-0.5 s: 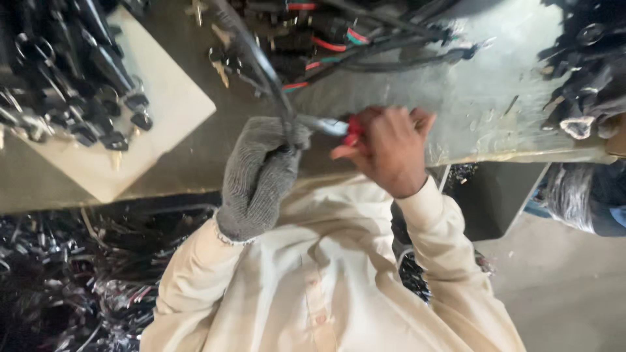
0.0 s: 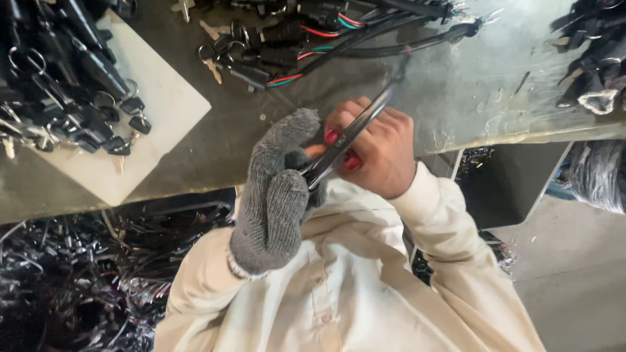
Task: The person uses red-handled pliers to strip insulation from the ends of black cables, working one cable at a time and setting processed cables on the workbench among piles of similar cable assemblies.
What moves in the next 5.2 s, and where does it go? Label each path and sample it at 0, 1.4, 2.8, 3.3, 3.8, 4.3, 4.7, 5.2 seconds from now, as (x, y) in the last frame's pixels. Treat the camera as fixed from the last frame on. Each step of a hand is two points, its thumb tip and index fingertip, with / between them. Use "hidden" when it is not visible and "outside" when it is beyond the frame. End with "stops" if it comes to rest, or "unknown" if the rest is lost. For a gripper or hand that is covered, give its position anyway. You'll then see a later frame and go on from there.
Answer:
red-handled pliers: (340, 150) (348, 169) (343, 101) stops
black cable with key switch: (352, 132) (362, 142) outside outside outside outside outside hidden
black cable with key switch: (321, 61) (321, 61) (255, 206) (254, 177) (401, 214) (282, 119) (242, 172) (222, 182)
left hand: (310, 190)/(315, 142) (311, 228)/(313, 173) (315, 168)/(321, 139) (281, 198)/(293, 159) (385, 222)/(377, 199) (299, 162)/(310, 135) (303, 173)/(291, 148) (307, 171)/(272, 130)
right hand: (310, 149)/(336, 130) (317, 165)/(329, 142) (330, 232)/(301, 235) (291, 199)/(318, 181) (613, 220)/(512, 225) (321, 175)/(314, 143) (323, 179)/(310, 133) (316, 170)/(312, 134)

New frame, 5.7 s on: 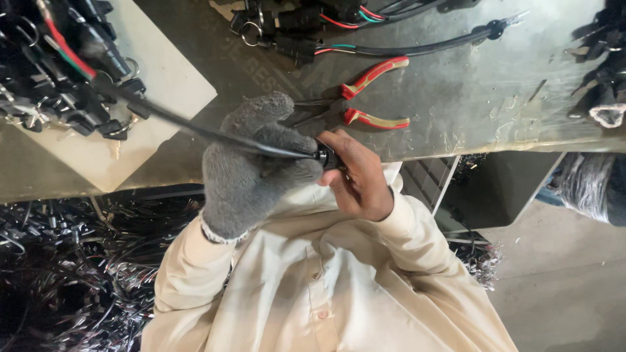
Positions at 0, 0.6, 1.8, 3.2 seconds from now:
red-handled pliers: (354, 101) (354, 101) (361, 106) (335, 147)
black cable with key switch: (230, 140) (246, 120) (308, 66) (328, 99)
left hand: (318, 165)/(297, 134) (323, 176)/(323, 138) (280, 138)/(289, 108) (299, 184)/(292, 132)
right hand: (320, 174)/(320, 138) (326, 167)/(316, 146) (348, 129)/(372, 87) (322, 159)/(326, 132)

